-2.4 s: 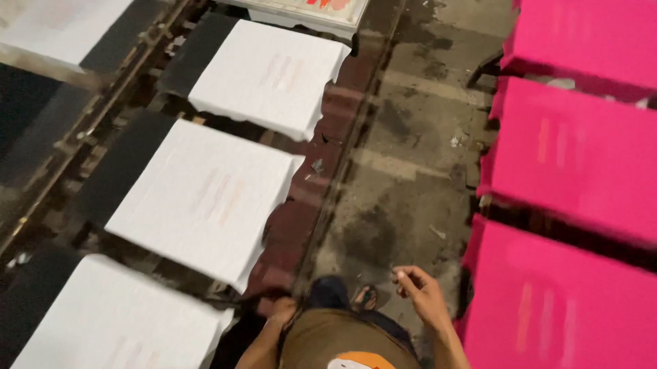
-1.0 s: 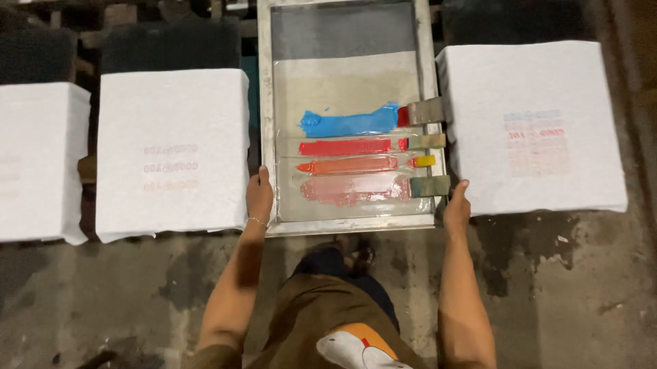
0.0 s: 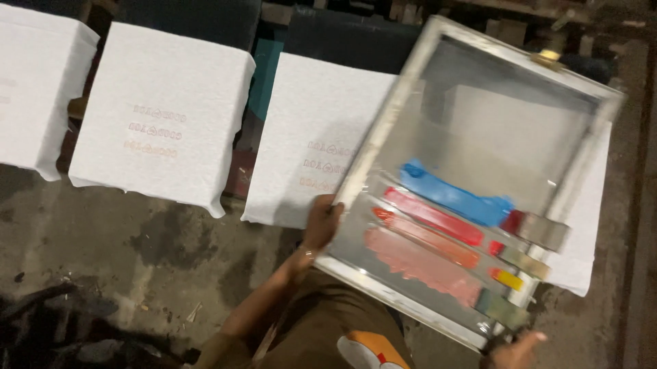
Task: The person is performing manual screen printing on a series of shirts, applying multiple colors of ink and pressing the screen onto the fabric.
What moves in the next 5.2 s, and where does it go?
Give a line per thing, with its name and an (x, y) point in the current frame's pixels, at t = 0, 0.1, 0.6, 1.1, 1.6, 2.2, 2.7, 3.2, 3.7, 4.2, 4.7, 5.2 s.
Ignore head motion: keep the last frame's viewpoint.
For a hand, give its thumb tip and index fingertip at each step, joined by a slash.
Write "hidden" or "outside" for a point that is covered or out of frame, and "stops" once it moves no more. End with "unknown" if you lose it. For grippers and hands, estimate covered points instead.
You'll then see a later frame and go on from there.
metal screen printing frame: (467, 184) (432, 168) (337, 122) (345, 116) (355, 128) (344, 111) (325, 111) (353, 117) (356, 114) (348, 114) (355, 119) (352, 125)
wide squeegee with red blade: (536, 229) (503, 201) (421, 151) (420, 150) (421, 151) (344, 131) (331, 133) (355, 143) (404, 148) (320, 134) (339, 136) (380, 146)
narrow wooden squeegee with red tip: (519, 259) (488, 231) (411, 179) (408, 177) (402, 174) stops
small yellow squeegee: (506, 279) (479, 251) (407, 199) (403, 196) stops
squeegee with green blade: (501, 309) (477, 282) (404, 225) (400, 220) stops
left hand: (341, 205)/(341, 210) (312, 195)/(314, 207) (249, 166)/(248, 174) (253, 163)/(251, 175) (247, 158)/(249, 169) (261, 159)/(262, 169) (262, 155)/(261, 165) (258, 161)/(257, 170) (254, 162)/(255, 172) (254, 162)/(252, 176) (251, 161)/(250, 175) (249, 158)/(251, 172)
right hand: (543, 338)/(507, 331) (511, 302)/(485, 307) (440, 239)/(429, 241) (441, 238)/(427, 235) (426, 156)/(455, 144) (344, 137)/(336, 128) (331, 130)/(320, 132) (357, 141)/(352, 144) (415, 149)/(400, 151) (333, 131)/(324, 140) (356, 141)/(348, 150) (394, 148)/(389, 154)

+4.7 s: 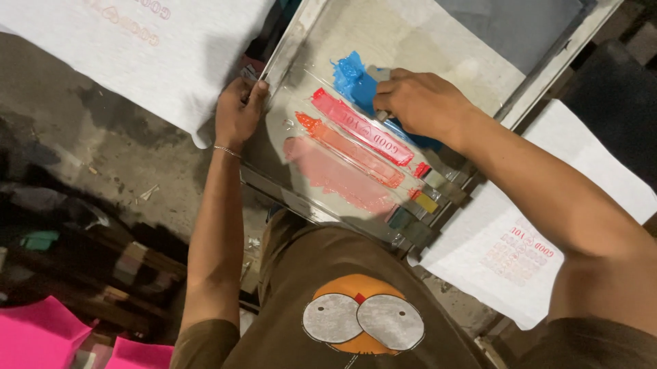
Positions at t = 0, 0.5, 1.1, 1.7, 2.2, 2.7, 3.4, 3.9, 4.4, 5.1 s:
metal screen printing frame: (416, 90) (407, 93) (419, 87) (412, 91) (403, 85) (396, 87) (398, 92) (401, 93) (417, 92) (422, 95)
wide squeegee with red blade: (384, 96) (430, 134) (358, 85) (406, 114) (449, 139) (472, 151) stops
narrow wooden squeegee with red tip: (441, 182) (441, 182) (441, 182) (441, 182) (441, 182) (441, 182) (439, 178) (436, 178) (348, 125) (349, 123)
left hand: (264, 82)/(256, 97) (263, 78)/(259, 94) (264, 83)/(258, 98) (262, 78)/(259, 93) (258, 74)/(255, 91) (254, 71)/(254, 87) (258, 78)/(254, 93) (261, 78)/(259, 93) (273, 81)/(269, 93) (275, 78)/(270, 89)
right hand: (400, 110)/(386, 118) (439, 140)/(431, 145) (388, 87)/(363, 94) (417, 125)/(408, 130) (451, 147)/(444, 131) (465, 155)/(495, 152) (431, 177)/(445, 181) (435, 178)/(442, 184) (371, 127)/(356, 116) (380, 117)/(360, 121)

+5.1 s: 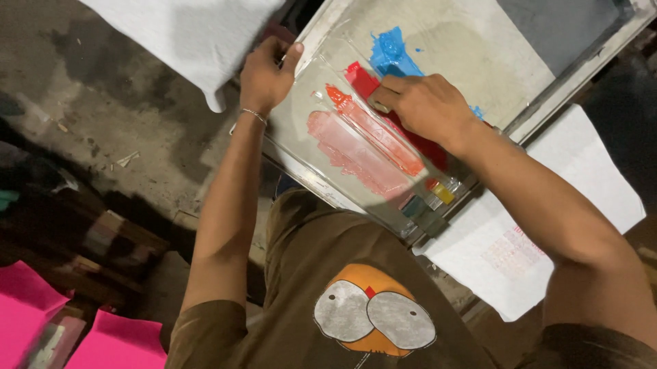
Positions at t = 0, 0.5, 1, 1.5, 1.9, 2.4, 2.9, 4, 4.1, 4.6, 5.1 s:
metal screen printing frame: (450, 84) (442, 84) (446, 82) (439, 84) (443, 82) (437, 81) (429, 76) (423, 81) (425, 82) (444, 81) (442, 72)
narrow wooden squeegee with red tip: (381, 103) (431, 145) (371, 93) (430, 146) (383, 99) (408, 129) (446, 158) (451, 175) (451, 175) (451, 175) hidden
small yellow squeegee: (440, 191) (440, 191) (440, 191) (440, 191) (440, 191) (440, 191) (440, 191) (438, 190) (438, 191) (424, 170) (350, 103)
left hand: (298, 46)/(289, 57) (299, 42)/(286, 60) (297, 44)/(285, 62) (298, 43)/(288, 62) (296, 43)/(288, 61) (295, 42)/(280, 62) (287, 37)/(277, 55) (282, 41)/(274, 61) (285, 42)/(276, 60) (296, 48)/(288, 60) (308, 41)/(298, 55)
right hand: (404, 101)/(382, 103) (453, 154)/(429, 143) (387, 93)/(373, 97) (457, 150)/(432, 146) (398, 98)/(382, 99) (430, 134)/(415, 131) (440, 169)/(449, 153) (433, 201)/(440, 193) (433, 201)/(442, 194) (429, 181)/(437, 169) (364, 104)/(358, 98)

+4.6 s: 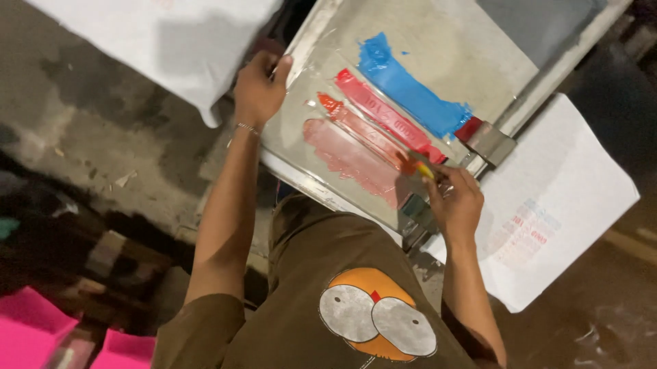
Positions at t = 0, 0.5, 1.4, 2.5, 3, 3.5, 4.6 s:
small yellow squeegee: (421, 168) (345, 107) (415, 164) (411, 165) (356, 122) (403, 159) (406, 156)
left hand: (287, 58)/(279, 70) (299, 50)/(290, 64) (293, 49)/(280, 71) stops
right hand: (426, 178)/(433, 166) (357, 107)/(351, 102) (428, 172)/(423, 169) (434, 166)/(419, 166) (359, 124)/(364, 125) (410, 159)/(401, 157) (417, 157)/(407, 153)

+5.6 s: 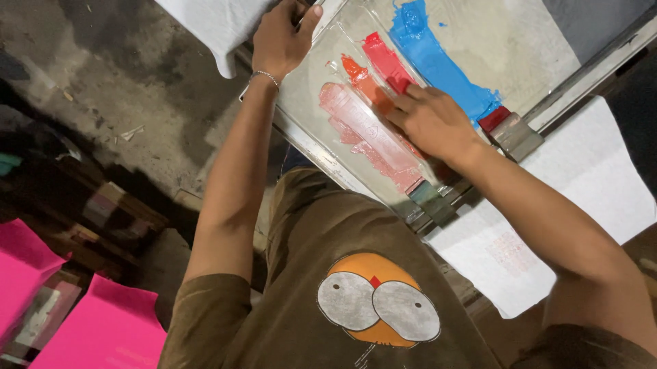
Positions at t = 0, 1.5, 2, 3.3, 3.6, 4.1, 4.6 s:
metal screen printing frame: (462, 64) (421, 74) (434, 68) (464, 66) stops
small yellow squeegee: (395, 111) (462, 180) (467, 183) stops
squeegee with green blade: (432, 203) (432, 203) (421, 187) (411, 169) (393, 163) (382, 149) (404, 171)
left hand: (317, 8)/(304, 28) (292, 8)/(281, 31) (299, 9)/(292, 27) (325, 10)/(313, 23) (325, 7)/(314, 32) (325, 5)/(315, 16) (323, 8)/(303, 33)
right hand: (401, 114)/(385, 110) (442, 193)/(452, 200) (412, 190)/(422, 188) (427, 177)/(412, 165) (418, 164)/(391, 153) (403, 147)/(382, 142) (431, 180)/(398, 161)

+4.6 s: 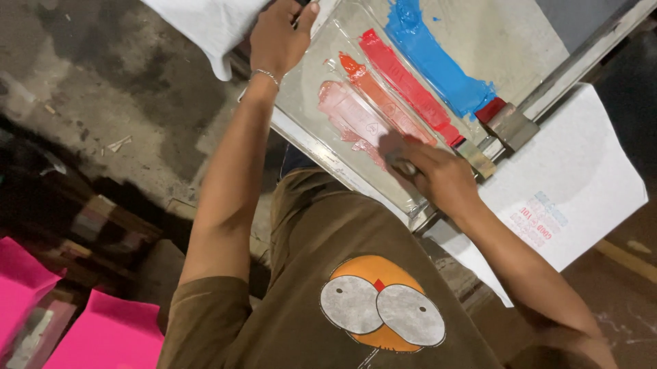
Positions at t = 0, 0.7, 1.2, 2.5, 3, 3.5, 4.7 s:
metal screen printing frame: (454, 57) (456, 59) (451, 56) outside outside outside outside
wide squeegee with red blade: (508, 123) (508, 123) (508, 123) (579, 62) (574, 57) (536, 58) (520, 27)
narrow wooden squeegee with red tip: (473, 157) (473, 157) (473, 157) (509, 112) (502, 107) (470, 104) (456, 82)
small yellow squeegee: (467, 172) (467, 172) (467, 172) (489, 142) (478, 137) (445, 130) (419, 103)
squeegee with green blade: (403, 164) (387, 143) (413, 169) (400, 166) (398, 158) (395, 153) (351, 104)
left hand: (312, 5)/(293, 31) (312, 6)/(289, 28) outside/(289, 17) outside outside outside outside
right hand: (429, 173)/(396, 155) (412, 150)/(386, 139) (418, 177)/(416, 164) (411, 160)/(418, 167) (404, 161)/(413, 164) (396, 155)/(405, 155) (345, 96)/(357, 104)

